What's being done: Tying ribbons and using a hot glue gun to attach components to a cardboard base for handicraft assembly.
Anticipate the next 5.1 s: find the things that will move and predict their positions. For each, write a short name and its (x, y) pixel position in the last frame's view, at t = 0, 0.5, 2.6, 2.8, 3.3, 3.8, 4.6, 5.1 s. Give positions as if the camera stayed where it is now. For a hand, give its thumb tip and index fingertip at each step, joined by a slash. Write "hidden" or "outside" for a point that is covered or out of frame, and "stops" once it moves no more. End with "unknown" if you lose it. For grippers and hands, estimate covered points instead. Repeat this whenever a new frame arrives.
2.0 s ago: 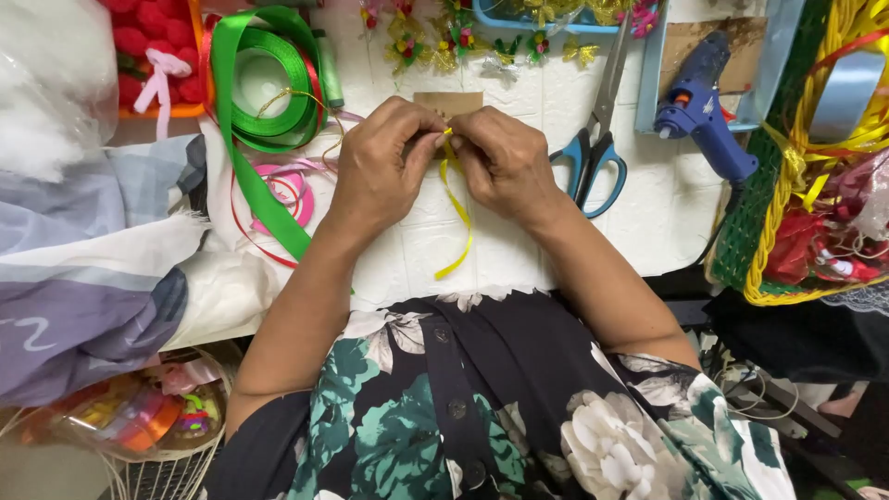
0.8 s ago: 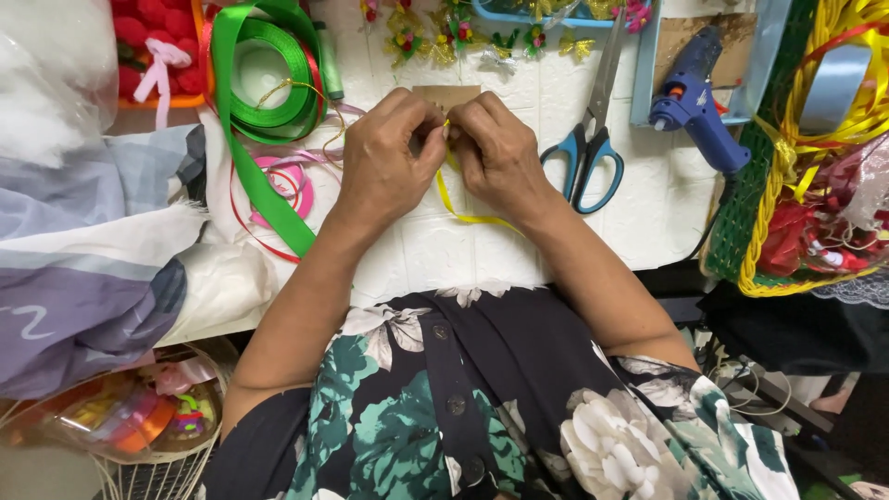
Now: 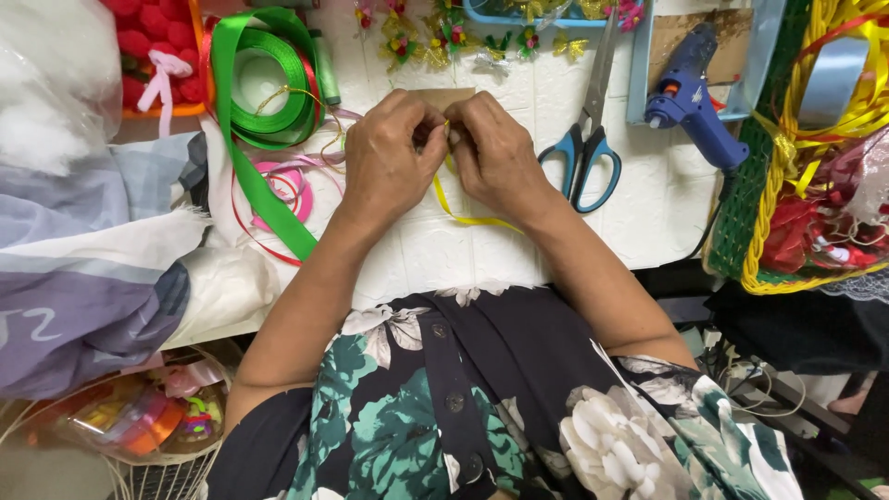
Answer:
thin yellow ribbon: (447, 208) (450, 161) (448, 163) (450, 169) (439, 176) (444, 180) (463, 188) (459, 194)
needle with thread: hidden hidden (666, 101) (634, 97) hidden hidden hidden hidden
left hand: (436, 130)/(434, 131) (422, 121)/(420, 124) (407, 119)/(409, 120) (421, 138)/(425, 137) (423, 155)/(437, 161) (439, 153)/(437, 160) (451, 156)/(452, 137) (450, 148)/(455, 139)
right hand: (462, 129)/(454, 130) (475, 115)/(462, 97) outside (804, 50)/(832, 35) (455, 143)/(440, 127) (454, 148)/(445, 150) (475, 147)/(467, 145) (461, 158)/(453, 151)

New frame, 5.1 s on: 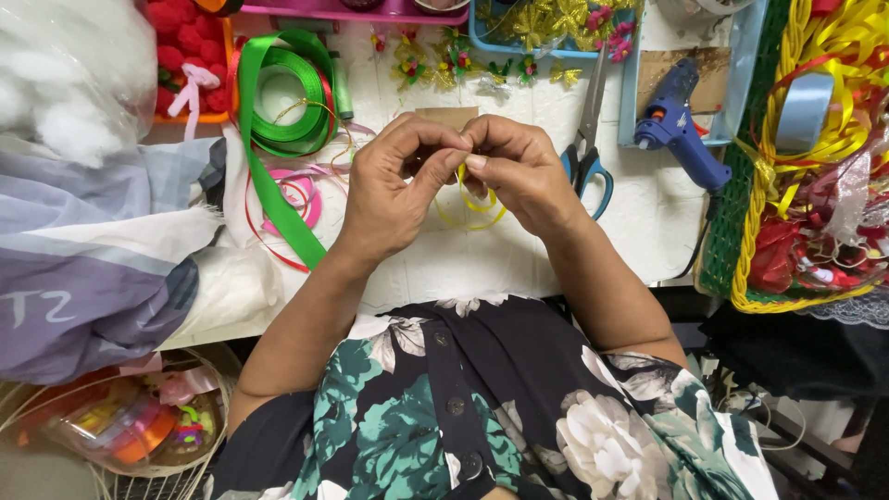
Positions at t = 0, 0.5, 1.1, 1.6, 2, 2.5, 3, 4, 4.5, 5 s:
thin yellow ribbon: (467, 194) (471, 189) (467, 191) (464, 192) (458, 157) (456, 152) (456, 151) (453, 152) (457, 152) (459, 162)
right hand: (469, 162)/(461, 156) (475, 152)/(467, 151) (474, 146)/(464, 152) (476, 143)/(462, 141) (466, 144)/(462, 134) (466, 146)/(463, 144) (468, 145)/(461, 145) (462, 144)/(459, 142) (469, 144)/(464, 138) (478, 140)/(464, 129)

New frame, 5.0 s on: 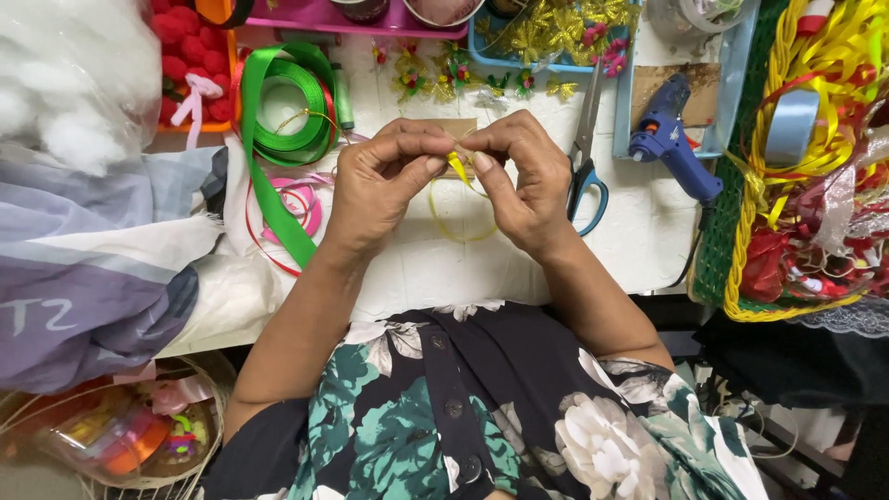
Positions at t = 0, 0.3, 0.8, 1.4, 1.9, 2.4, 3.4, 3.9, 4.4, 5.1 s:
thin yellow ribbon: (460, 172) (455, 191) (445, 212) (447, 218) (444, 217) (442, 207) (439, 199) (448, 202) stops
needle with thread: hidden (465, 140) (462, 151) (468, 146) (459, 154) (458, 165) (457, 176) (460, 176) (462, 176) hidden
left hand: (445, 160)/(451, 143) (439, 161)/(442, 149) (431, 164)/(433, 155) (428, 163)/(429, 140) (432, 163)/(440, 146) (445, 173)/(456, 153) stops
right hand: (479, 151)/(465, 140) (499, 141)/(473, 110) (484, 158)/(468, 147) (501, 141)/(483, 141) (482, 167)/(470, 139) (470, 165)/(461, 161) (481, 171)/(471, 176) (490, 172)/(467, 172) (479, 163)/(464, 176) (484, 160)/(462, 165)

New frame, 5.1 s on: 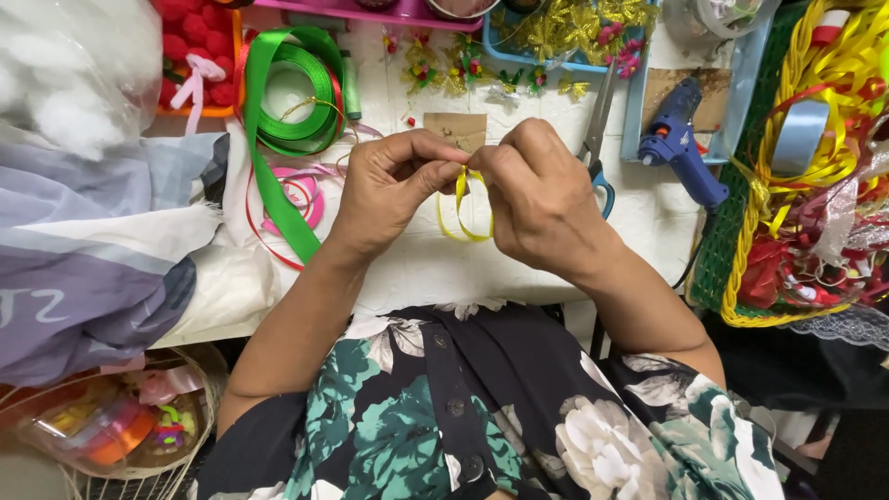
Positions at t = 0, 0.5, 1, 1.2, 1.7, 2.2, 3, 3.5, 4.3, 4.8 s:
thin yellow ribbon: (460, 199) (465, 197) (468, 201) (465, 199) (480, 198) (477, 164) (470, 117) (473, 124) (473, 129) (469, 132)
needle with thread: hidden hidden hidden hidden hidden (472, 175) (453, 157) hidden hidden hidden
left hand: (460, 165)/(465, 156) (464, 169)/(467, 158) (464, 170)/(469, 161) (462, 168)/(469, 158) (458, 167)/(471, 151) (430, 131)/(435, 120) (435, 135)/(444, 129) (437, 140)/(445, 134) (440, 140)/(452, 141) (455, 144)/(459, 123)
right hand: (499, 158)/(475, 162) (505, 161)/(482, 165) (492, 163)/(479, 173) (494, 163)/(480, 172) (497, 157)/(480, 163) (498, 173)/(485, 175) (469, 154)/(461, 158) (468, 151)/(457, 157) (469, 145)/(457, 156) (474, 141)/(465, 151)

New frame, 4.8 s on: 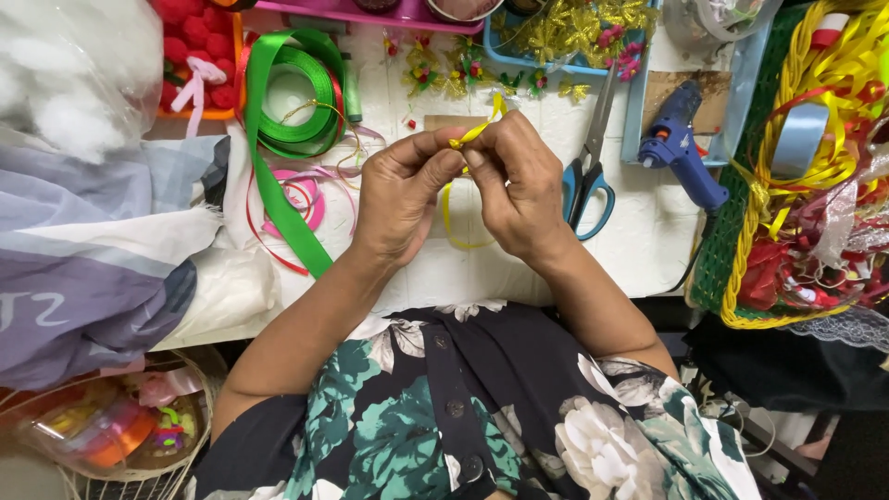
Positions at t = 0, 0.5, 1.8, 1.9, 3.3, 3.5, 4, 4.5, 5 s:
thin yellow ribbon: (472, 135) (474, 132) (480, 134) (481, 132) (471, 143) (472, 146) (471, 159) (473, 157) (477, 166)
left hand: (458, 146)/(461, 125) (461, 148)/(461, 131) (471, 151)/(463, 140) (473, 153)/(465, 140) (480, 169)/(465, 130) (475, 170)/(465, 133) (474, 159)/(469, 149) (475, 155)/(474, 151) (448, 144)/(450, 135)
right hand: (477, 143)/(468, 154) (483, 147)/(475, 158) (490, 149)/(483, 157) (490, 148)/(484, 156) (474, 161)/(471, 167) (477, 160)/(473, 165) (480, 160)/(474, 166) (480, 156)/(475, 163) (520, 131)/(494, 110)

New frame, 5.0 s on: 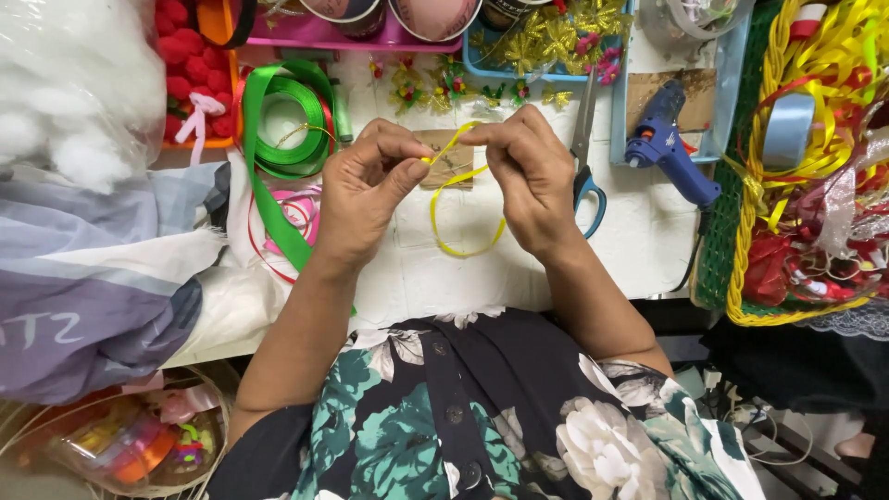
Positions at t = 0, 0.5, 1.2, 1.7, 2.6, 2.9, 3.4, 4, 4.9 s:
thin yellow ribbon: (456, 178) (455, 159) (467, 179) (465, 241) (451, 178) (503, 211) (536, 173) (527, 171) (516, 160)
blue-handled scissors: (581, 156) (581, 156) (581, 156) (581, 156) (581, 156) (581, 156) (591, 168) (623, 205) (513, 242)
needle with thread: hidden hidden (620, 157) (666, 141) hidden hidden hidden hidden hidden
left hand: (425, 159)/(428, 150) (418, 151)/(423, 145) (412, 174)/(419, 165) (425, 239)/(430, 236) (393, 143)/(394, 125) (414, 148)/(410, 125) (438, 166)/(438, 145) (429, 148)/(429, 130) (424, 147)/(427, 134)
right hand: (492, 142)/(465, 124) (485, 151)/(484, 155) (689, 143)/(669, 148) (825, 136)/(836, 78) (475, 210)/(469, 209) (530, 239)/(523, 216) (582, 224)/(600, 170) (621, 262)/(642, 205) (532, 284)/(508, 280)

